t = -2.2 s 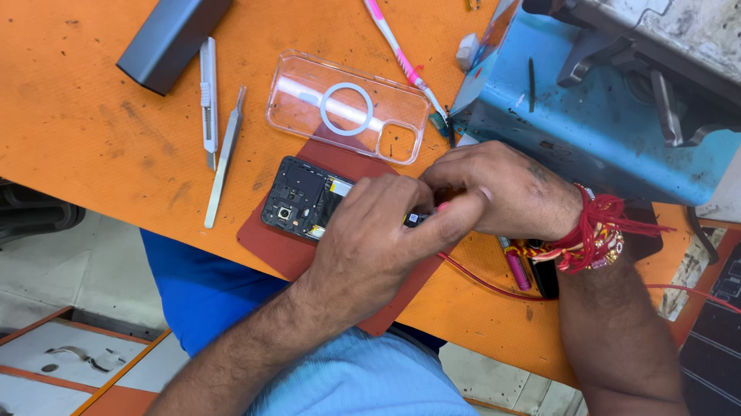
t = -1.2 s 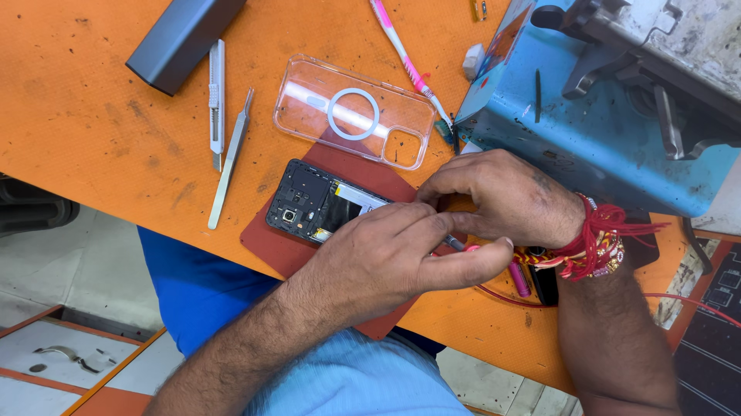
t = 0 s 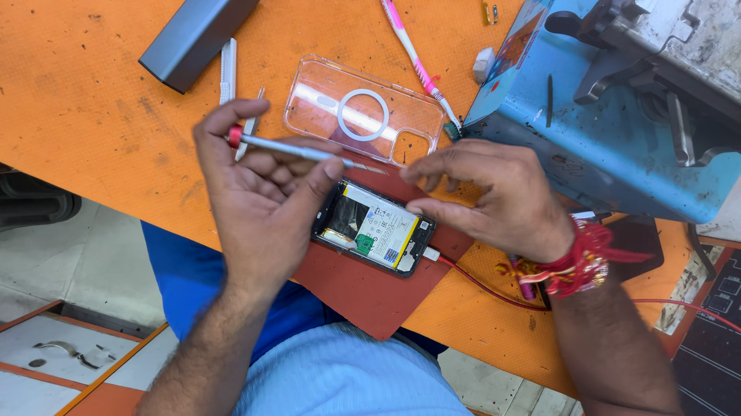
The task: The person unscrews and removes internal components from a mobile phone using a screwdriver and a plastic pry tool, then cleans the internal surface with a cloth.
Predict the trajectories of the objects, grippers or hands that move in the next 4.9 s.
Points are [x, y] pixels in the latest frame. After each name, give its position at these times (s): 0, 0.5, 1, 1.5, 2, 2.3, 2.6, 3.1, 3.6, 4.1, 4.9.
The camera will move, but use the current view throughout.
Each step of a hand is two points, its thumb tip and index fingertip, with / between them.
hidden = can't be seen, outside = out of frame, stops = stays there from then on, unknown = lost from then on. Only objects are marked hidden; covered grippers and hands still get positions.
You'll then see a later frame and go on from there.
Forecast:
silver precision screwdriver with red cap: [299, 151] [322, 173] [341, 217] [373, 227] hidden hidden hidden [444, 248] [440, 238] [442, 238] [360, 193]
left hand: [330, 157]/[259, 111] [347, 183]/[284, 130] [374, 222]/[305, 190] [399, 223]/[348, 207] [420, 250]/[409, 222] [422, 256]/[437, 221] [422, 253]/[444, 218] [445, 272]/[501, 261] [456, 252]/[511, 230] [457, 245]/[516, 222] [379, 206]/[357, 154]
right hand: [414, 212]/[414, 176] [407, 200]/[415, 186] [402, 206]/[416, 192] [404, 205]/[413, 189] [435, 228]/[424, 207] [436, 228]/[425, 211] [435, 227]/[425, 207] [440, 223]/[428, 206] [443, 230]/[432, 207] [442, 231]/[434, 208] [439, 225]/[428, 208]

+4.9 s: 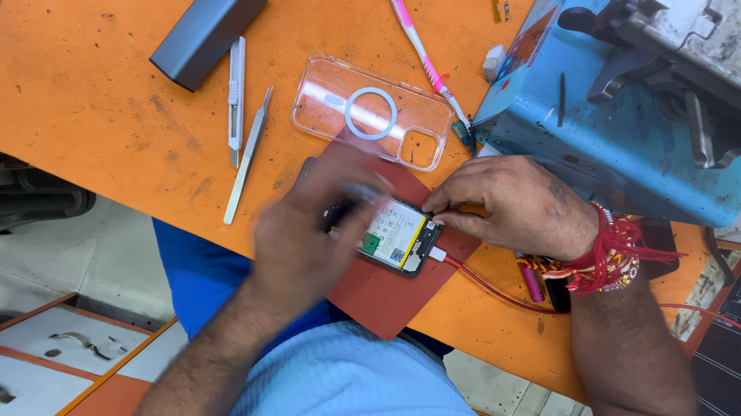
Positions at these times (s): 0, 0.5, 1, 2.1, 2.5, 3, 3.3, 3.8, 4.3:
silver precision screwdriver with red cap: [361, 192] [248, 95] [231, 172] [237, 196] [238, 196] hidden hidden hidden hidden
left hand: [381, 205]/[358, 152] [276, 99]/[203, 58] [267, 170]/[162, 136] [268, 192]/[184, 168] [270, 195]/[184, 169] [305, 197]/[313, 161] [288, 199]/[288, 155] [288, 199]/[287, 155] [303, 200]/[311, 162]
right hand: [444, 225]/[433, 208] [434, 225]/[429, 208] [407, 230]/[406, 211] [393, 252]/[384, 232] stops

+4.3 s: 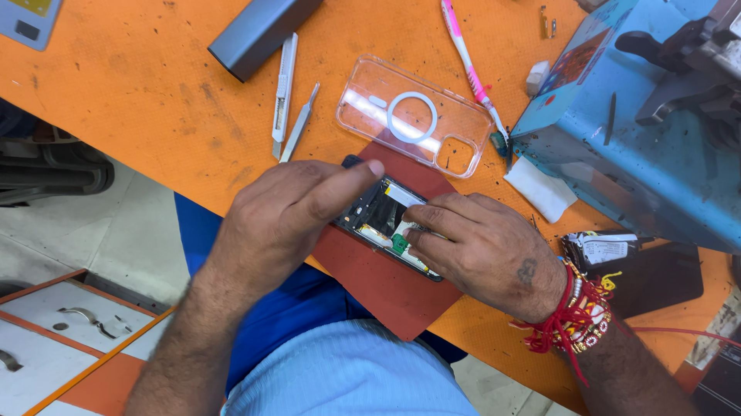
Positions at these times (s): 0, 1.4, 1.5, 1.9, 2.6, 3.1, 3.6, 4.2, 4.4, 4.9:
silver precision screwdriver with red cap: hidden [281, 136] [283, 152] [282, 172] [293, 160] [292, 163] hidden hidden hidden [347, 155]
left hand: [348, 201]/[371, 165] [317, 139]/[235, 97] [316, 154]/[233, 117] [313, 176]/[238, 142] [323, 166]/[253, 126] [323, 169]/[252, 131] [363, 184]/[384, 150] [359, 166]/[375, 126] [368, 170]/[376, 121] [362, 168]/[359, 115]
right hand: [424, 257]/[416, 240] [433, 265]/[417, 240] [433, 267]/[417, 240] [436, 267]/[417, 240] [436, 269]/[417, 242] [435, 266]/[419, 242] [456, 250]/[408, 226] [442, 251]/[414, 224] [445, 249]/[418, 228] [452, 256]/[429, 242]

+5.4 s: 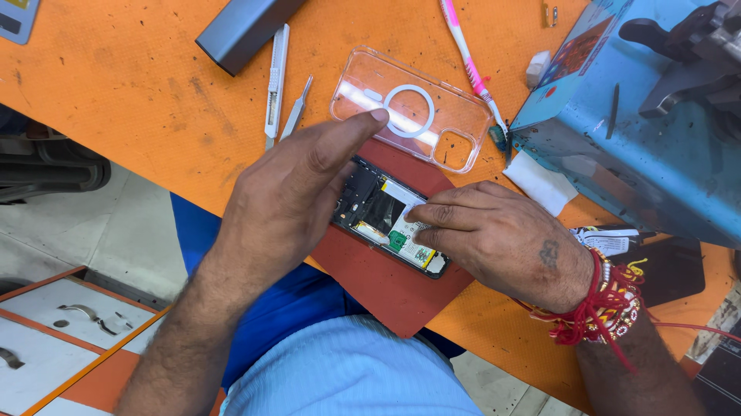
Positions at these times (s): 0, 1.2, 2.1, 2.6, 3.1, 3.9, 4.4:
silver precision screwdriver with red cap: hidden [306, 99] [387, 249] [391, 253] [393, 255] [459, 290] [456, 275]
left hand: [347, 170]/[364, 130] [325, 104]/[297, 61] [406, 263]/[367, 208] [408, 264]/[372, 212] [410, 264]/[377, 216] [456, 310]/[516, 307] [453, 304]/[510, 274]

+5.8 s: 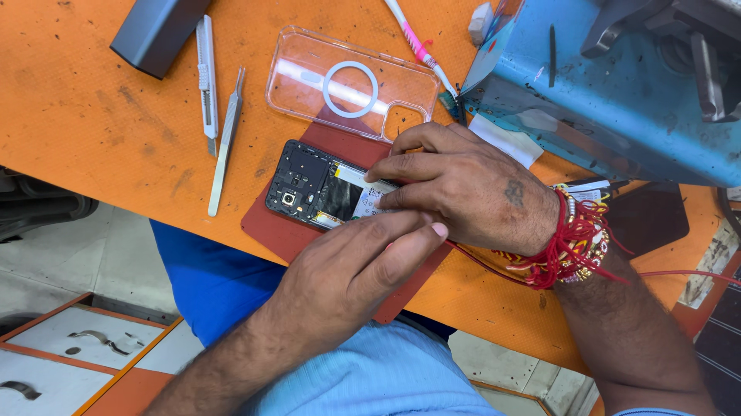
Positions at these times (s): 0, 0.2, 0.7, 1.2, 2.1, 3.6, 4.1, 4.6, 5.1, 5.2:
silver precision screwdriver with red cap: hidden [381, 247] hidden hidden [325, 254] [353, 285] [384, 280] [361, 296] [367, 273] [364, 273]
left hand: [403, 273]/[430, 236] [398, 259]/[421, 221] [402, 266]/[387, 235] [403, 264]/[388, 237] [359, 254]/[301, 225] [391, 288]/[329, 260] [402, 294]/[376, 276] [400, 293]/[403, 270] [381, 276]/[350, 257] [377, 276]/[345, 254]
right hand: [425, 226]/[386, 198] [421, 228]/[385, 200] [410, 228]/[383, 201] [409, 229]/[382, 202] [418, 258]/[408, 247] [421, 279]/[447, 236] [414, 293]/[429, 229] [415, 275]/[407, 233] [422, 267]/[409, 250] [425, 267]/[408, 248]

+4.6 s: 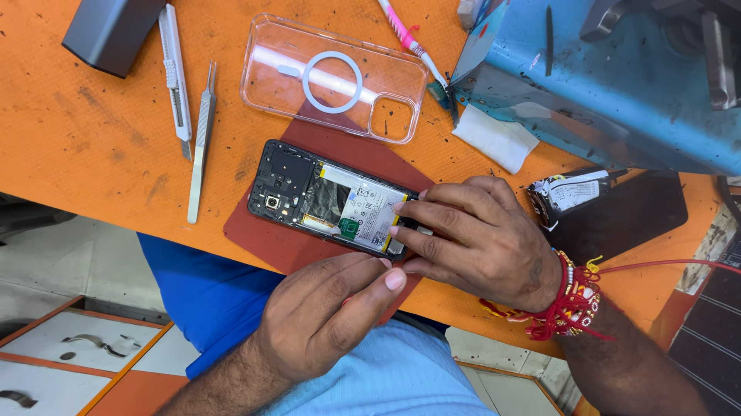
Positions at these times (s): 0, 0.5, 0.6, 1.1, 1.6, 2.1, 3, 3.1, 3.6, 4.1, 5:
silver precision screwdriver with red cap: [351, 299] [356, 274] [353, 274] [324, 292] [332, 301] [362, 308] [369, 269] [369, 270] [366, 269] [381, 280] [413, 303]
left hand: [392, 292]/[393, 271] [372, 275]/[335, 260] [368, 275]/[330, 258] [363, 296]/[277, 260] [374, 303]/[294, 268] [389, 308]/[335, 298] [385, 271]/[358, 250] [385, 271]/[358, 247] [384, 271]/[359, 247] [385, 269]/[365, 255] [419, 315]/[457, 315]
right hand: [408, 271]/[398, 228] [415, 262]/[401, 245] [418, 262]/[400, 243] [409, 273]/[431, 256] [426, 281]/[446, 246] [418, 280]/[432, 240] [400, 270]/[387, 220] [400, 269]/[387, 220] [398, 271]/[385, 219] [400, 268]/[385, 220] [408, 257]/[385, 217]

